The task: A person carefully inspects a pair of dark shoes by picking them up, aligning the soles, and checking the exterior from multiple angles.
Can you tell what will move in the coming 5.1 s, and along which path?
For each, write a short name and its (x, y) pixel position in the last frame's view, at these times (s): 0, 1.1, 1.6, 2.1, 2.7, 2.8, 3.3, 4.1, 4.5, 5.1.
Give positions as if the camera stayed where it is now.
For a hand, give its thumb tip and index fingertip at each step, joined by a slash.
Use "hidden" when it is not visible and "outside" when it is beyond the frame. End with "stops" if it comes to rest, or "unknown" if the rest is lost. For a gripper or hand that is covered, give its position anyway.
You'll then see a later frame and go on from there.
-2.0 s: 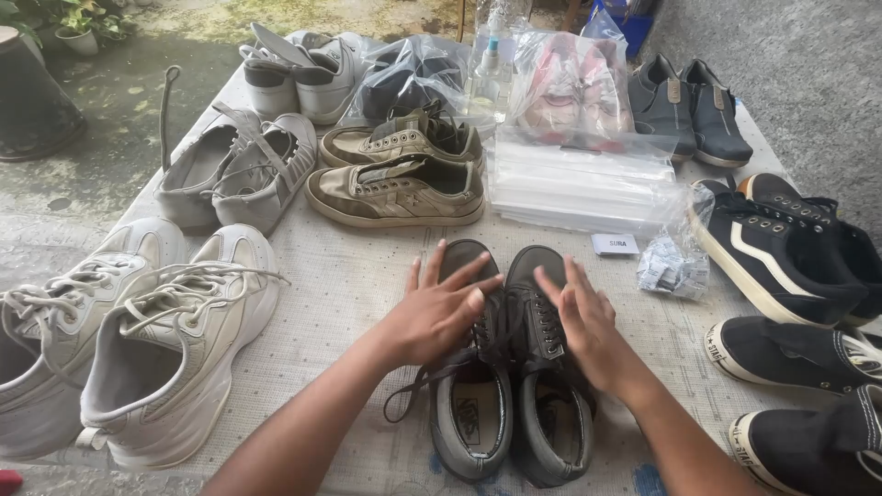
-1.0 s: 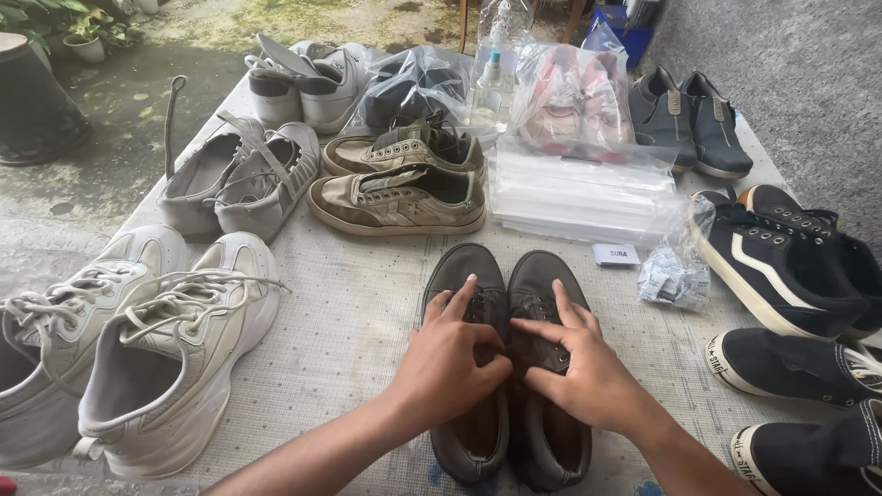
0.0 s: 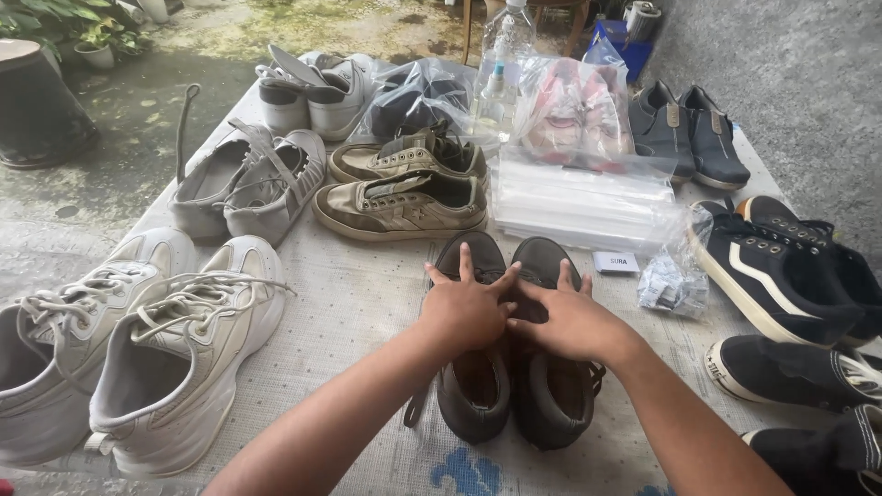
dark gray lace-up sneaker: (470, 335) (485, 336) (479, 339) (472, 341) (478, 345) (479, 346) (451, 322) (458, 331) (463, 332) (493, 233)
dark gray lace-up sneaker: (551, 340) (551, 343) (544, 337) (539, 337) (544, 339) (546, 340) (551, 329) (538, 337) (541, 338) (583, 238)
left hand: (518, 307)/(516, 275) (523, 326)/(502, 235) (513, 309)/(505, 243) (466, 259)/(475, 223) (505, 301)/(479, 236) (504, 301)/(482, 232) (499, 305)/(491, 240) (477, 449)/(459, 347) (501, 434)/(478, 398) (536, 271)/(530, 209)
right hand: (495, 322)/(519, 284) (534, 350)/(541, 241) (532, 320)/(543, 239) (572, 285)/(548, 257) (537, 312)/(550, 240) (546, 308)/(558, 239) (511, 301)/(516, 247) (529, 432)/(536, 347) (548, 438)/(568, 415) (568, 294)/(583, 193)

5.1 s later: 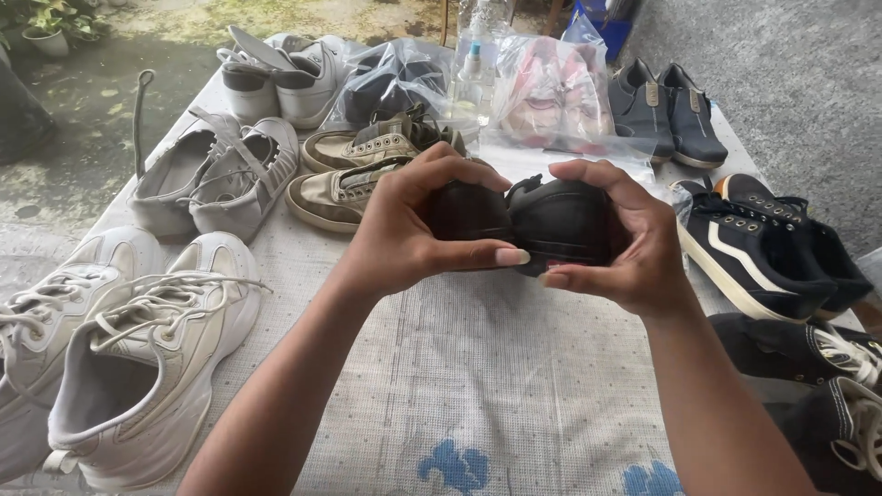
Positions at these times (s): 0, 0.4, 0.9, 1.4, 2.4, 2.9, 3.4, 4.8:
dark gray lace-up sneaker: (466, 220) (466, 230) (443, 306) (425, 328) stops
dark gray lace-up sneaker: (560, 222) (563, 238) (530, 310) (530, 297) (532, 225) (550, 234) (574, 231) (554, 220)
left hand: (510, 260)/(503, 194) (509, 257)/(507, 188) (495, 385)/(503, 319) (511, 364)/(512, 275) (518, 265)/(523, 181) (578, 288)/(601, 219) (616, 280)/(635, 210) (502, 224)/(507, 171)
right hand: (544, 281)/(558, 175) (544, 247)/(553, 194) (524, 364)/(552, 347) (553, 298)/(557, 280) (564, 277)/(551, 220) (598, 242)/(612, 197) (644, 246)/(643, 196) (595, 253)/(600, 177)

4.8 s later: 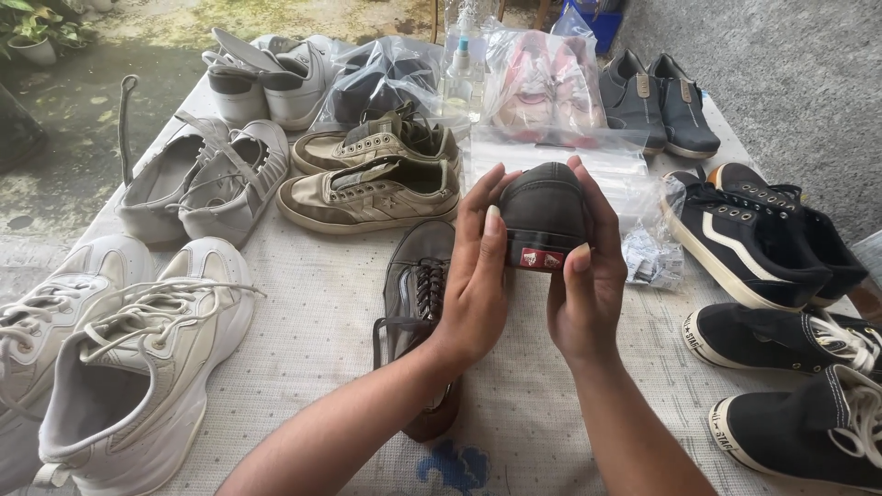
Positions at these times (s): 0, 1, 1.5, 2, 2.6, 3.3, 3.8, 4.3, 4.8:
dark gray lace-up sneaker: (544, 216) (539, 234) (540, 259) (541, 255) (541, 244) (507, 237) (460, 269) (478, 271) (466, 270)
left hand: (492, 222)/(496, 168) (544, 249)/(492, 177) (514, 232)/(508, 199) (540, 249)/(505, 197) (557, 256)/(553, 202) (561, 284)/(551, 201) (389, 268)/(397, 240) (417, 281)/(424, 240) (418, 283)/(419, 246)
right hand: (586, 249)/(590, 171) (593, 238)/(574, 189) (592, 235)/(557, 223) (601, 229)/(561, 215) (612, 275)/(603, 197) (600, 310)/(576, 201) (495, 315)/(520, 225) (511, 323)/(530, 245) (488, 318)/(535, 223)

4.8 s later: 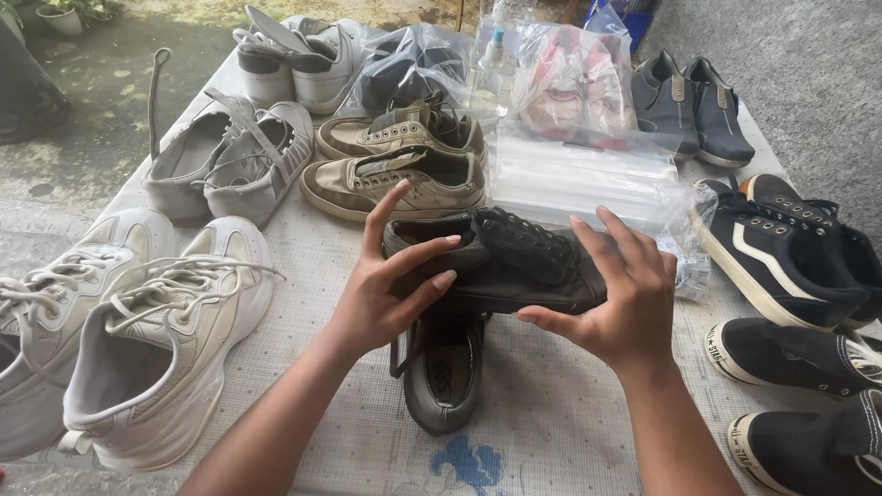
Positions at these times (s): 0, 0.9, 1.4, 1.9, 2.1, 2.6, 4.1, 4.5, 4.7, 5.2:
dark gray lace-up sneaker: (444, 335) (444, 335) (444, 335) (444, 335) (444, 335) (444, 335) (438, 316) (360, 316) (351, 320) (351, 320)
dark gray lace-up sneaker: (499, 266) (496, 243) (500, 251) (514, 258) (525, 255) (508, 258) (612, 242) (590, 245) (536, 271) (534, 304)
left hand: (450, 276)/(455, 238) (447, 273)/(434, 248) (448, 279)/(434, 253) (459, 278)/(449, 247) (513, 291)/(522, 248) (537, 326)/(564, 282) (464, 330)/(467, 262) (405, 338)/(387, 254) (508, 308)/(436, 220) (499, 312)/(506, 265)
right hand: (516, 316)/(573, 222) (527, 268)/(519, 219) (577, 249)/(586, 214) (652, 247)/(658, 230) (645, 247)/(665, 226) (637, 250)/(643, 230) (770, 247)/(745, 232) (742, 246)/(700, 217) (678, 263)/(679, 248) (546, 326)/(556, 283)

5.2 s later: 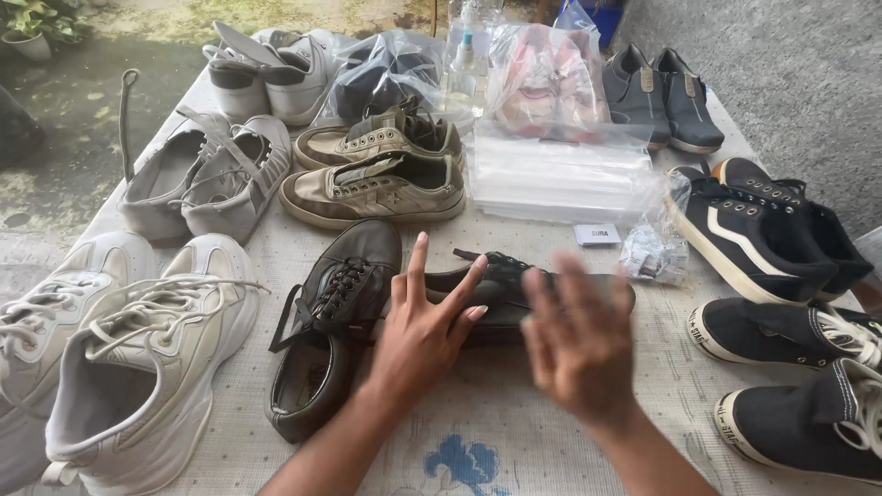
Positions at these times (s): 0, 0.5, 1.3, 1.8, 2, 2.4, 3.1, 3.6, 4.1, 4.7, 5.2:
dark gray lace-up sneaker: (513, 299) (522, 302) (512, 310) (515, 324) (506, 330) (506, 327) (502, 293) (505, 290) (503, 270) (504, 287) (492, 313)
left hand: (480, 309)/(483, 263) (478, 311)/(473, 259) (478, 294)/(426, 226) (542, 296)/(414, 277) (544, 262)/(476, 197) (501, 312)/(464, 273) (494, 314)/(477, 262) (493, 293)/(476, 257) (511, 305)/(520, 268) (519, 336)/(476, 277) (497, 249)/(492, 228)
right hand: (525, 319)/(531, 277) (491, 355)/(483, 325) (565, 291)/(559, 271) (524, 271)/(501, 284) (527, 286)/(511, 280) (518, 318)/(525, 273) (518, 330)/(521, 261) (589, 308)/(534, 256) (588, 306)/(531, 255) (562, 295)/(540, 256) (504, 255)/(507, 223)

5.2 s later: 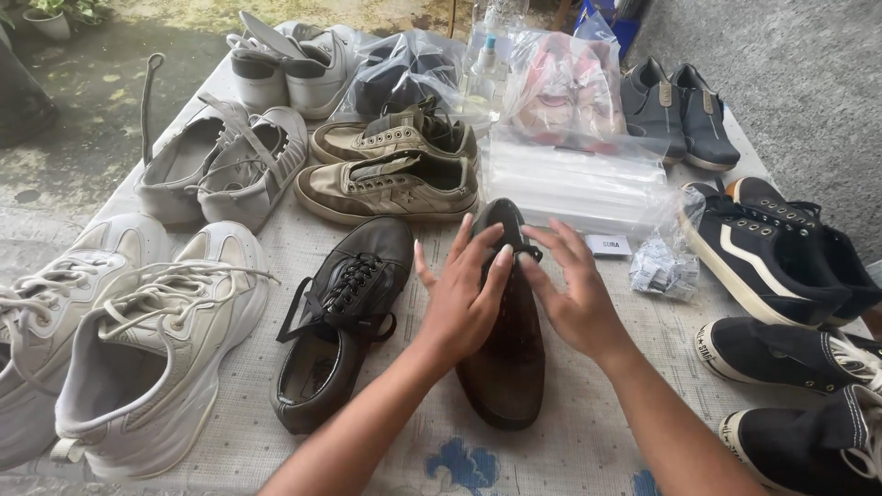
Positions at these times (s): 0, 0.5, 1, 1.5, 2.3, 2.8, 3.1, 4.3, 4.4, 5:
left hand: (512, 254)/(507, 233) (510, 240)/(506, 234) (516, 230)/(514, 226) (511, 297)/(485, 322) (466, 264)/(495, 264) (490, 222)/(486, 258) (508, 257)/(508, 220) (512, 342)/(558, 264) (518, 335)/(564, 269) (502, 380)/(529, 337)
right hand: (519, 260)/(522, 229) (510, 260)/(516, 248) (526, 230)/(516, 230) (545, 304)/(514, 279) (553, 274)/(545, 306) (539, 226)/(516, 264) (513, 254)/(516, 225) (511, 431)/(564, 355) (510, 408)/(543, 341) (569, 362)/(556, 317)

